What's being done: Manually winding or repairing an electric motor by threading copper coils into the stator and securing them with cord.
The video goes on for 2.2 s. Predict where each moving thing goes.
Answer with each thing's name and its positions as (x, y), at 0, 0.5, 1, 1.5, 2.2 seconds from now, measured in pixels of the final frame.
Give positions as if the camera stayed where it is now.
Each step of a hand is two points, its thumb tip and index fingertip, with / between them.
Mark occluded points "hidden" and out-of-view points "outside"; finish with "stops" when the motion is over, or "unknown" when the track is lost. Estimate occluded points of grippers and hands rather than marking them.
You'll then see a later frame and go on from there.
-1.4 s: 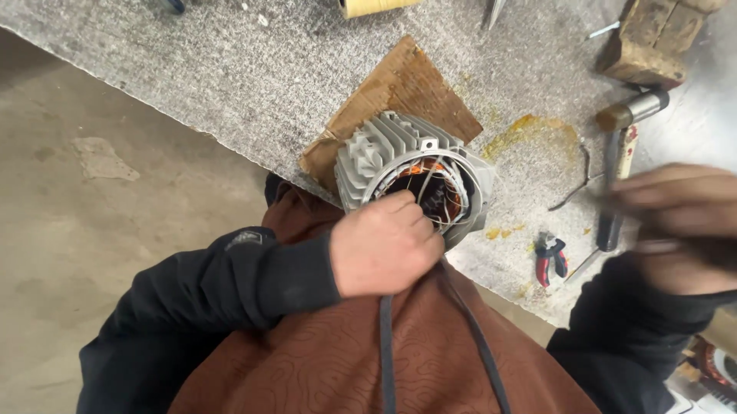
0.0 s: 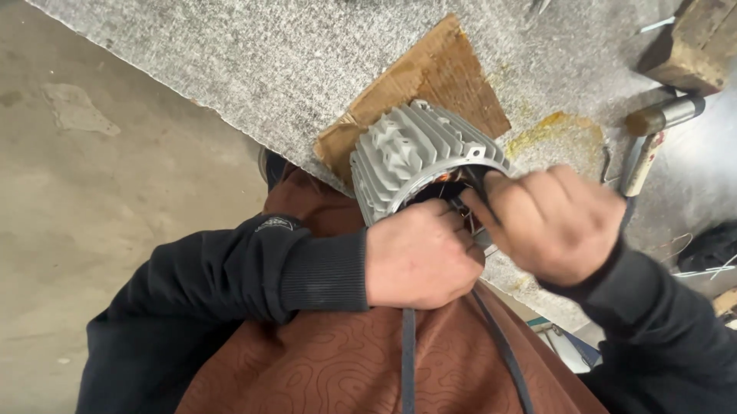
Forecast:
gray finned motor housing with copper windings: (423, 170) (429, 166) (435, 159) (444, 163) (482, 209)
black stick-shaped tool: (485, 192) (482, 188) (501, 184) (493, 185) (532, 201)
left hand: (459, 275)/(439, 270) (465, 280)/(442, 273) (466, 280)/(442, 273) (471, 286)/(445, 276) (468, 265)/(424, 273)
right hand: (470, 189)/(498, 182) (476, 194)/(503, 183) (496, 194)/(523, 183) (490, 188)/(510, 180) (561, 204)/(559, 203)

